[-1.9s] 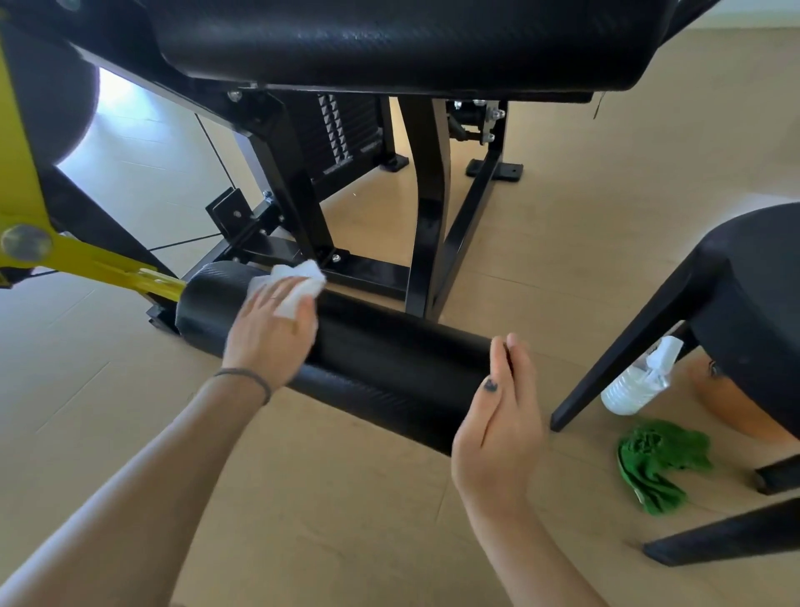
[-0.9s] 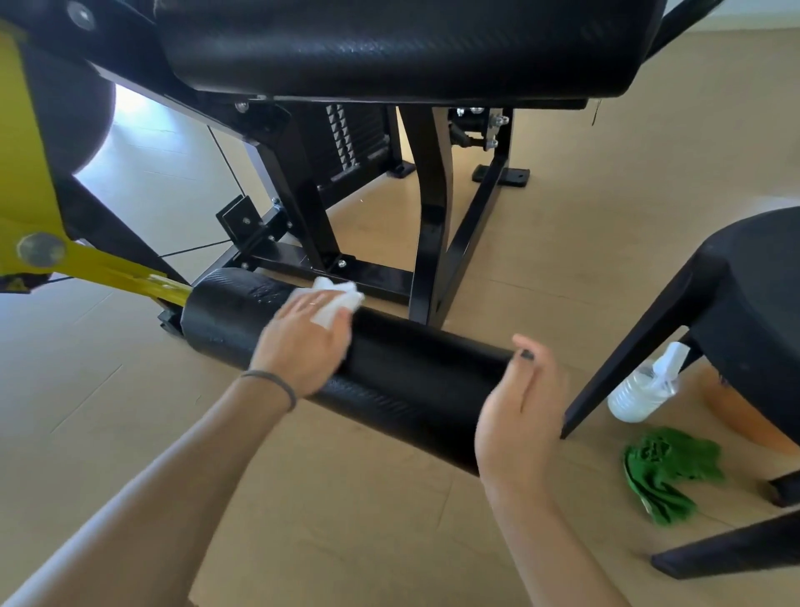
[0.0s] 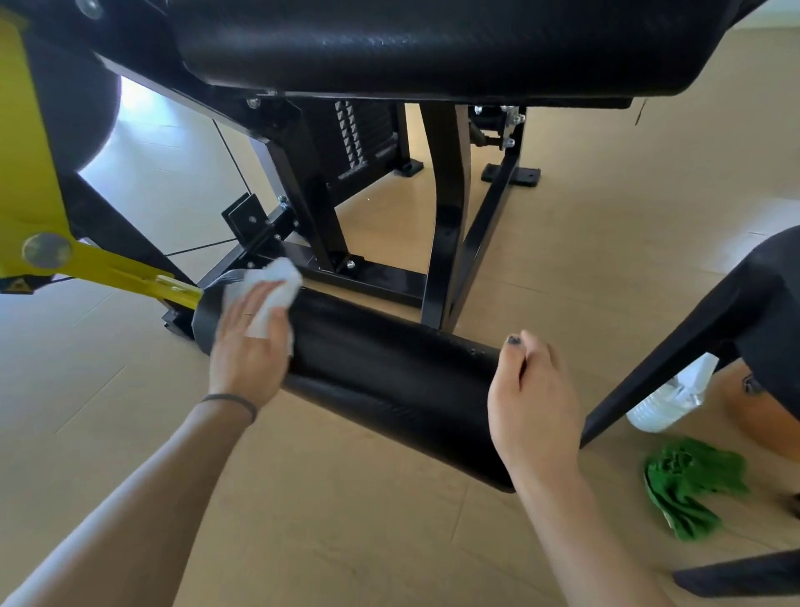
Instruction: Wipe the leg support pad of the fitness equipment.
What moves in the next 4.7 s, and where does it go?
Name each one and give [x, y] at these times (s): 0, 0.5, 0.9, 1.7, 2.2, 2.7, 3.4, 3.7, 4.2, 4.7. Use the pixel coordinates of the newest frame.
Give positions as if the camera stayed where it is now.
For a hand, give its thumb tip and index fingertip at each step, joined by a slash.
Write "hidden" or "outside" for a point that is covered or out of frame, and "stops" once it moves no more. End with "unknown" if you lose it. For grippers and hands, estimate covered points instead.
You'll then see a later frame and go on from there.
white wet wipe: [265, 295] [230, 303] [322, 317] [480, 368] [332, 310] [215, 290] [280, 290] [446, 346] [438, 349] [324, 300]
left hand: [279, 309]/[293, 282] [253, 311]/[251, 283] [363, 331]/[352, 304] [499, 397]/[518, 366] [353, 320]/[356, 300] [232, 297]/[226, 274] [306, 303]/[304, 287] [452, 366]/[475, 337] [454, 371]/[467, 337] [337, 313]/[349, 301]
right hand: [522, 342]/[519, 333] [526, 340]/[511, 349] [543, 338]/[519, 346] [552, 376]/[536, 339] [540, 378]/[527, 345] [506, 422]/[520, 378] [521, 412]/[546, 371] [541, 355]/[515, 350] [555, 346]/[516, 364] [529, 403]/[524, 362]

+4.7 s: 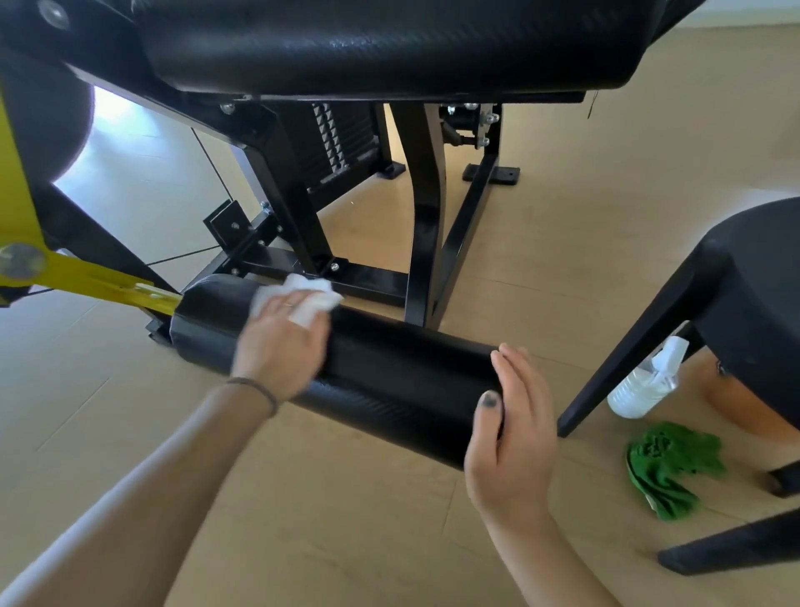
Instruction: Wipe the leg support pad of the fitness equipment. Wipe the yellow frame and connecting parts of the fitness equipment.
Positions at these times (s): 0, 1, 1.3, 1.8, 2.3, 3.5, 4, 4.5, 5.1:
white wet wipe: [301, 300] [318, 300] [286, 292] [301, 298] [230, 286] [474, 356] outside hidden hidden
black cylindrical leg roller pad: [341, 368] [341, 367] [342, 362] [340, 366] [346, 371] [358, 354] outside hidden hidden
left hand: [315, 312]/[328, 301] [314, 318]/[336, 302] [300, 303]/[311, 296] [318, 299]/[328, 298] [247, 295]/[256, 284] [501, 382]/[513, 368] outside unknown
right hand: [500, 389]/[497, 351] [505, 344]/[473, 354] [482, 391]/[480, 356] [494, 383]/[497, 350] [489, 349]/[480, 336] [528, 341]/[502, 325] outside unknown

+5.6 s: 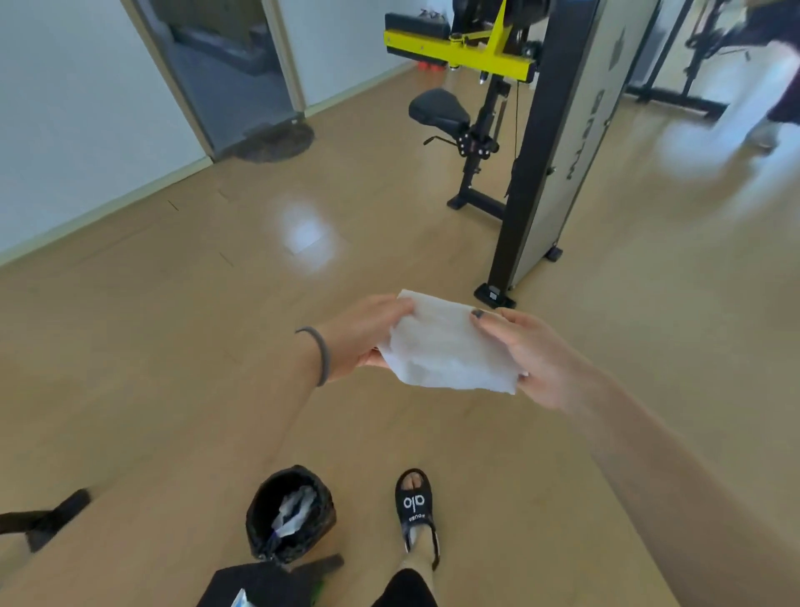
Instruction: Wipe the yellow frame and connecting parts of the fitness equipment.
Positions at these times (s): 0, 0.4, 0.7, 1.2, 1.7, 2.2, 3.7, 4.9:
white wet wipe: [449, 344] [440, 202] [449, 149] [450, 73] [404, 40] [411, 25] [438, 31] [419, 28]
left hand: [411, 302]/[429, 312] [421, 179]/[426, 175] [433, 126]/[432, 122] [449, 65]/[446, 70] [400, 31]/[408, 35] [403, 18]/[411, 14] [439, 30]/[448, 26] [420, 28]/[428, 26]
right hand: [472, 311]/[479, 329] [459, 179]/[457, 188] [460, 133]/[459, 140] [461, 49]/[448, 65] [398, 26]/[403, 45] [420, 19]/[425, 21] [461, 24]/[452, 32] [455, 19]/[452, 29]

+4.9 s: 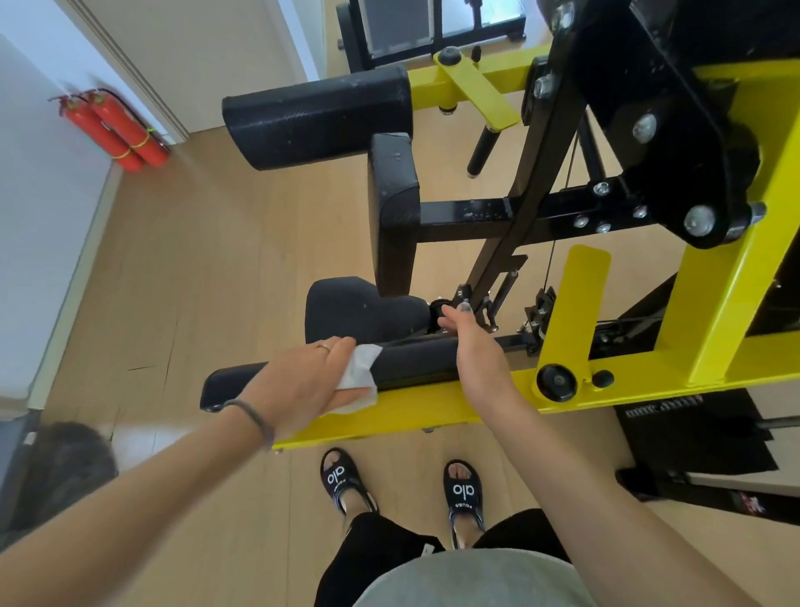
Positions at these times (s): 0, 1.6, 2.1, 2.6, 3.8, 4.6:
white wet wipe: [358, 377] [267, 391] [248, 392] [233, 393] [432, 347] hidden
left hand: [372, 385]/[363, 342] [266, 393]/[269, 360] unknown
right hand: [463, 304]/[438, 305] [424, 316]/[429, 351] [420, 317]/[437, 342] [298, 361]/[322, 347] [477, 301]/[447, 314] [488, 304]/[459, 315]

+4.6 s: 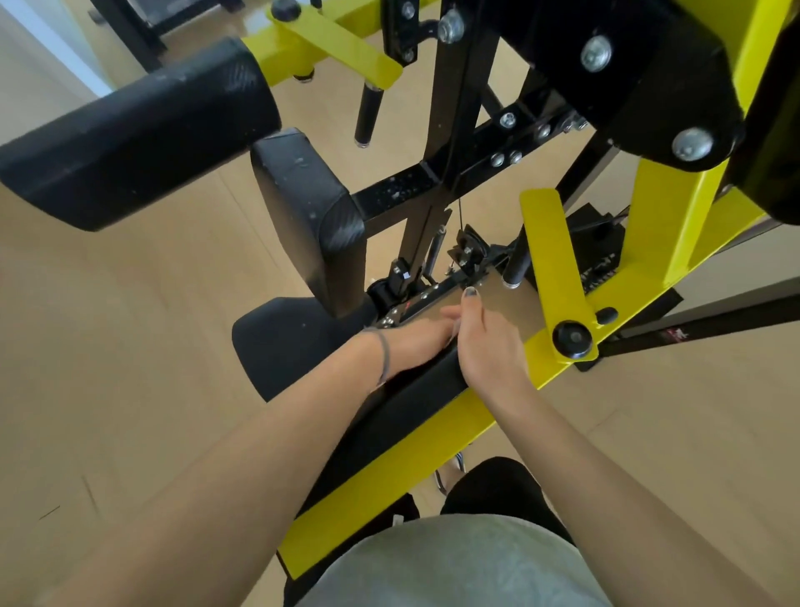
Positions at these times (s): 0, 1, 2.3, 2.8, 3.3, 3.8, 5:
white wet wipe: hidden [331, 428] [358, 381] [404, 358] [516, 243] [516, 246] [498, 302]
left hand: [453, 329]/[459, 347] [326, 406]/[332, 424] [376, 380]/[366, 395] [406, 360]/[406, 379] [527, 222]/[544, 232] [512, 241]/[524, 244] [498, 309]/[488, 315]
right hand: [473, 290]/[441, 309] [463, 290]/[437, 322] [464, 293]/[440, 324] [507, 268]/[488, 268] [568, 209]/[558, 208] [559, 217]/[552, 219] [546, 216]/[563, 205]

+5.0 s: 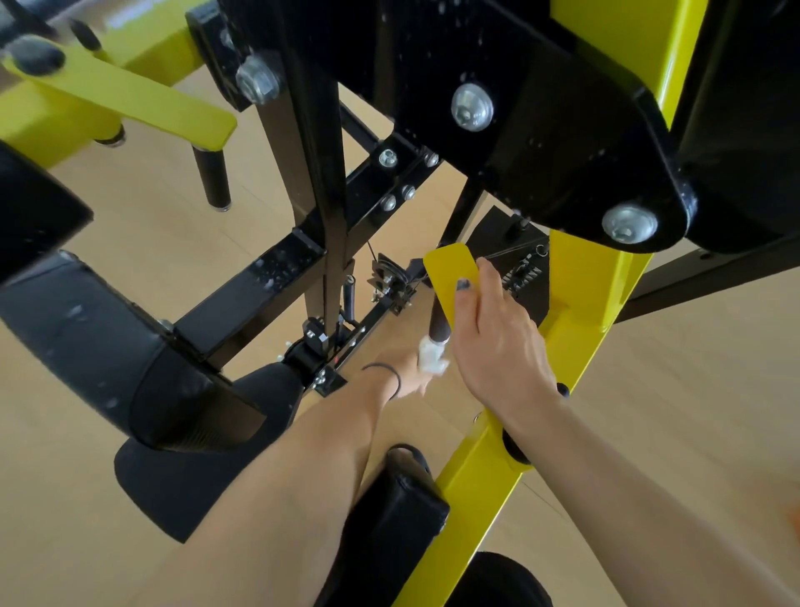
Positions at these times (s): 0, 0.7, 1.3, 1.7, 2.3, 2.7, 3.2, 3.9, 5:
white wet wipe: [432, 357] [272, 332] [127, 374] [150, 361] [90, 273] [125, 339] [101, 332] [42, 244] hidden
left hand: [434, 367]/[425, 374] [291, 341]/[277, 346] [93, 431]/[146, 316] [117, 432]/[174, 332] [53, 290]/[108, 239] [86, 360]/[142, 295] [58, 354]/[130, 300] [17, 262]/[79, 292] [102, 302]/[128, 323]
right hand: [461, 283]/[477, 257] [408, 297]/[414, 238] [149, 350]/[129, 335] [162, 347]/[136, 335] [194, 340]/[222, 299] [183, 346]/[206, 308] [187, 355]/[180, 317] [195, 355]/[179, 329] [194, 347]/[155, 360]

